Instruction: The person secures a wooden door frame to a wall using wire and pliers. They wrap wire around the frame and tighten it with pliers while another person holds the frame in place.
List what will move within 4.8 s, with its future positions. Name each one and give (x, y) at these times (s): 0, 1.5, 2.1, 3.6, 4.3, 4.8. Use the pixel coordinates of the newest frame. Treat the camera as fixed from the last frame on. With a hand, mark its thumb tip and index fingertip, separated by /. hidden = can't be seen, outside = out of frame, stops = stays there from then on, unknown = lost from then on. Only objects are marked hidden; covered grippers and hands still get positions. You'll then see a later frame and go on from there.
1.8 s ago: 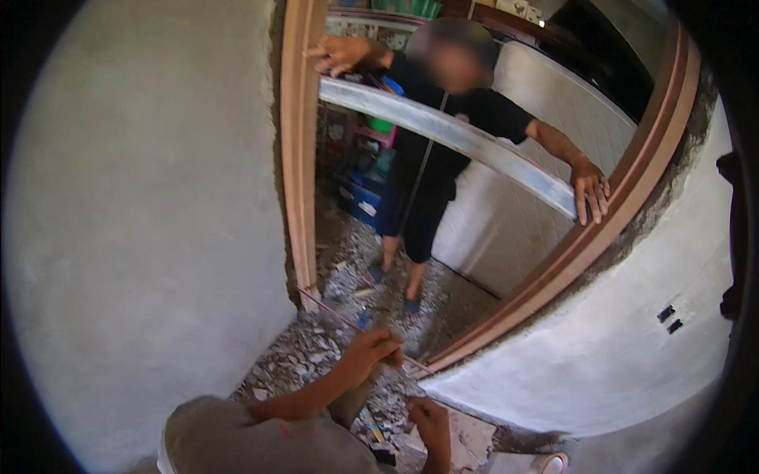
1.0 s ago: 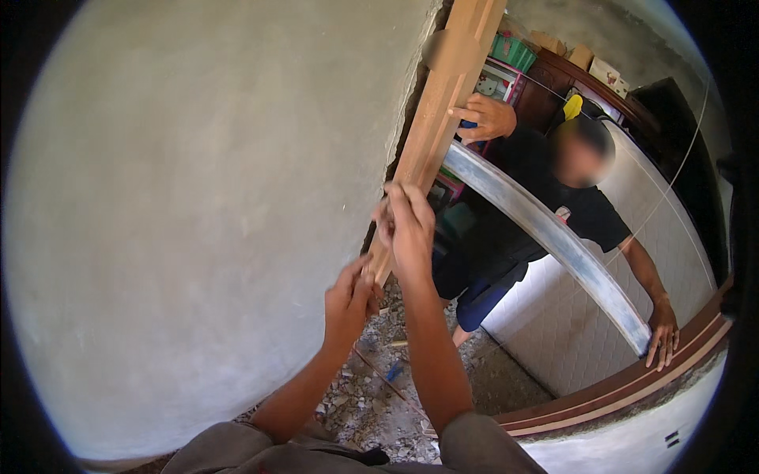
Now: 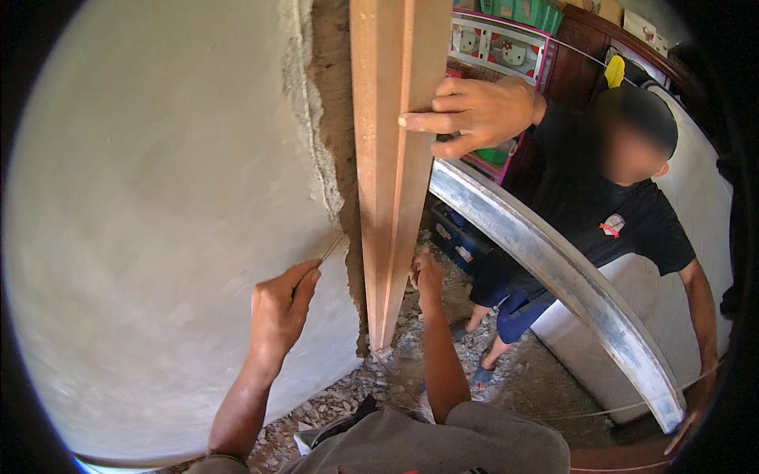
thin metal tie wire: (336, 244) (349, 197) (359, 258) (379, 191) (336, 355) (320, 348)
left hand: (313, 279)/(314, 266) (338, 211)/(330, 215) (362, 270)/(358, 260) (351, 286)/(328, 255) (324, 377)/(327, 366) (275, 321)/(304, 312)
right hand: (428, 247)/(416, 264) (456, 151)/(444, 148) (452, 151)/(445, 147) (439, 157)/(431, 151) (349, 352)/(349, 339) (369, 365)/(363, 358)

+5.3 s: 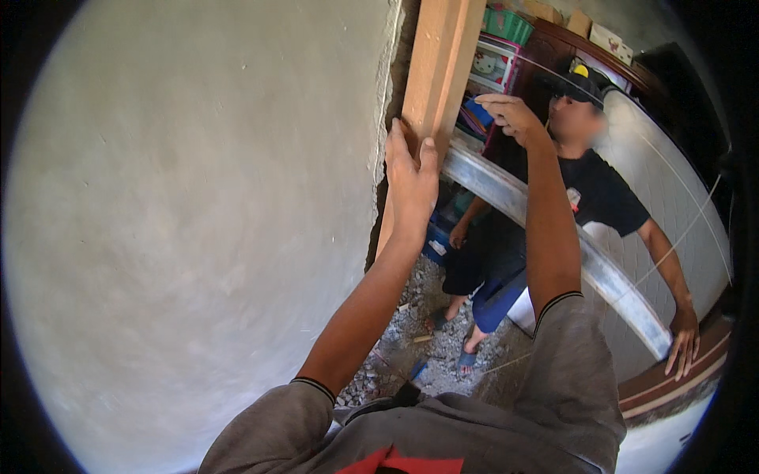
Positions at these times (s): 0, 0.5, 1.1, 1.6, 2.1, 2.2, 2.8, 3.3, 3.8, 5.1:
thin metal tie wire: (465, 104) hidden hidden hidden hidden hidden (398, 178) (400, 180) (403, 178) (416, 200)
left hand: (428, 141)/(394, 122) (421, 122)/(392, 118) (414, 134)/(406, 123) (419, 141)/(388, 128) (399, 127)/(392, 122) (396, 135)/(390, 130) (417, 207)/(410, 199) (432, 217)/(414, 195) (428, 210)/(419, 200) (413, 204)/(406, 199)
right hand: (487, 108)/(478, 102) (442, 94)/(434, 94) (441, 102)/(433, 97) (431, 98)/(425, 91) (436, 107)/(428, 101) (444, 121)/(436, 119) (429, 185)/(417, 199) (431, 194)/(420, 211) (443, 197)/(440, 213) (436, 184)/(432, 186)

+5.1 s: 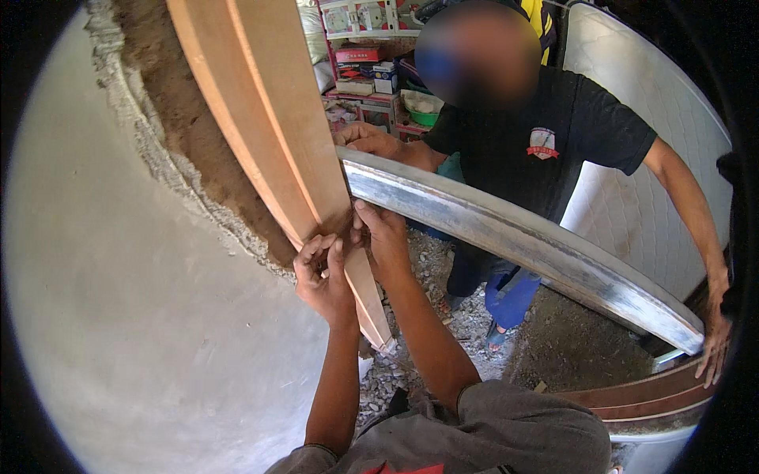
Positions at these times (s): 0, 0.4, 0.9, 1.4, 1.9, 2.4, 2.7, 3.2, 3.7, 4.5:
thin metal tie wire: (338, 235) (292, 261) (277, 247) (280, 209) (291, 206) (295, 207) (292, 202) (296, 211) (280, 209) (282, 203)
left hand: (332, 245)/(323, 240) (289, 276)/(282, 258) (261, 263)/(251, 249) (283, 231)/(274, 225) (307, 228)/(299, 221) (287, 226)/(279, 226) (281, 224)/(270, 227) (275, 230)/(268, 231) (273, 226)/(268, 228) (283, 223)/(275, 223)
right hand: (359, 203)/(358, 204) (368, 209)/(367, 203) (356, 212)/(356, 201) (361, 213)/(361, 203) (329, 209)/(326, 218) (373, 237)/(369, 233) (417, 200)/(412, 180) (420, 160)/(417, 145) (349, 236)/(349, 226) (322, 210)/(332, 210)

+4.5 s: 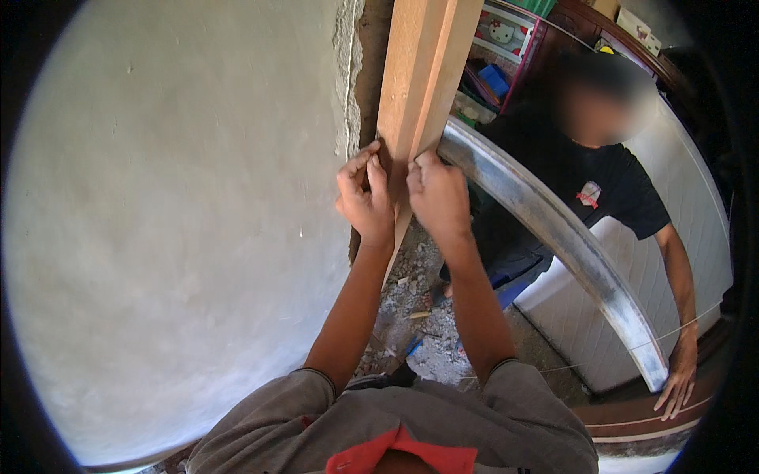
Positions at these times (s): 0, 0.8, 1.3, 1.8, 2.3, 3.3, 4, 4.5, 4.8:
thin metal tie wire: (378, 142) (388, 148) (393, 155) (391, 150) (392, 156) (385, 147) (382, 155) (367, 164) (365, 163)
left hand: (374, 161)/(365, 157) (400, 174)/(391, 162) (397, 168)/(390, 162) (391, 172)/(390, 161) (386, 163)/(385, 158) (378, 161)/(373, 153) (381, 168)/(371, 173) (372, 159)/(363, 166) (371, 163)/(362, 171)
right hand: (413, 164)/(419, 167) (413, 173)/(421, 170) (409, 169)/(416, 163) (410, 171)/(411, 163) (427, 190)/(429, 185) (436, 182)/(435, 181) (455, 166)/(458, 162) (456, 146)/(461, 143) (453, 166)/(453, 164)

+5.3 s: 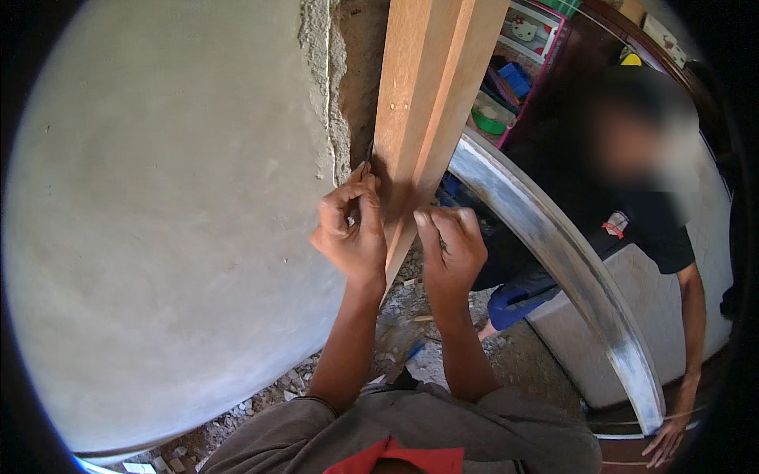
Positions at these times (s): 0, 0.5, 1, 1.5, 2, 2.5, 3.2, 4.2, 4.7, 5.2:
thin metal tie wire: (370, 156) (386, 161) (388, 165) (384, 158) (381, 159) (385, 160) (385, 159) (386, 161) (393, 165) (399, 172)
left hand: (368, 185)/(360, 191) (383, 181)/(377, 174) (385, 180)/(381, 173) (388, 179)/(374, 172) (382, 176)/(377, 167) (388, 178)/(384, 168) (376, 173)/(387, 169) (379, 173)/(397, 200) (388, 175)/(403, 201) (399, 184)/(417, 197)
right hand: (421, 214)/(426, 210) (409, 188)/(408, 175) (406, 182)/(404, 171) (400, 178)/(400, 167) (401, 171)/(401, 159) (403, 174)/(407, 165) (398, 180)/(403, 172) (410, 184)/(403, 171) (414, 187)/(409, 174) (422, 185)/(415, 176)

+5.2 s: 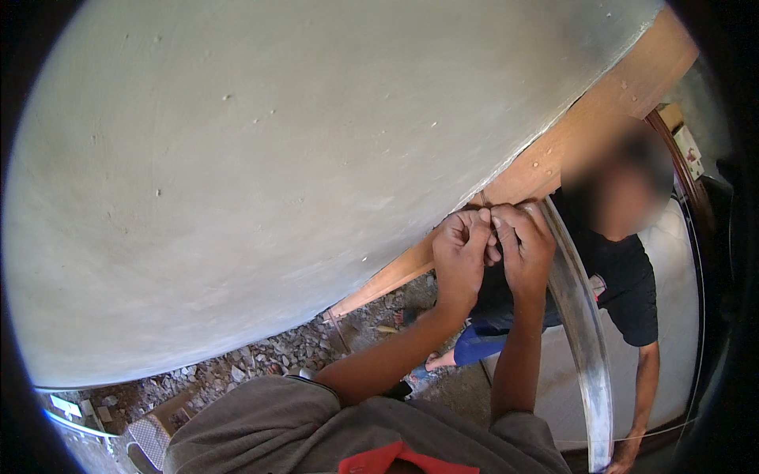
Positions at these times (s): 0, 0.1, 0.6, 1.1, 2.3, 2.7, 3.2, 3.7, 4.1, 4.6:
thin metal tie wire: (484, 200) (486, 203) (478, 198) (470, 193) stops
left hand: (482, 211)/(489, 226) (485, 214)/(490, 228) (479, 215)/(486, 231) (462, 197)/(467, 223) (469, 196)/(467, 216) (457, 190)/(464, 210) (452, 202)/(458, 209) (466, 203)/(457, 194) (467, 202)/(455, 199) (464, 193)/(459, 211)
right hand: (500, 219)/(497, 209) (501, 219)/(498, 210) (494, 225)/(491, 208) (482, 215)/(480, 199) (480, 213)/(486, 206) (481, 216)/(485, 210) (482, 213)/(486, 206) stops

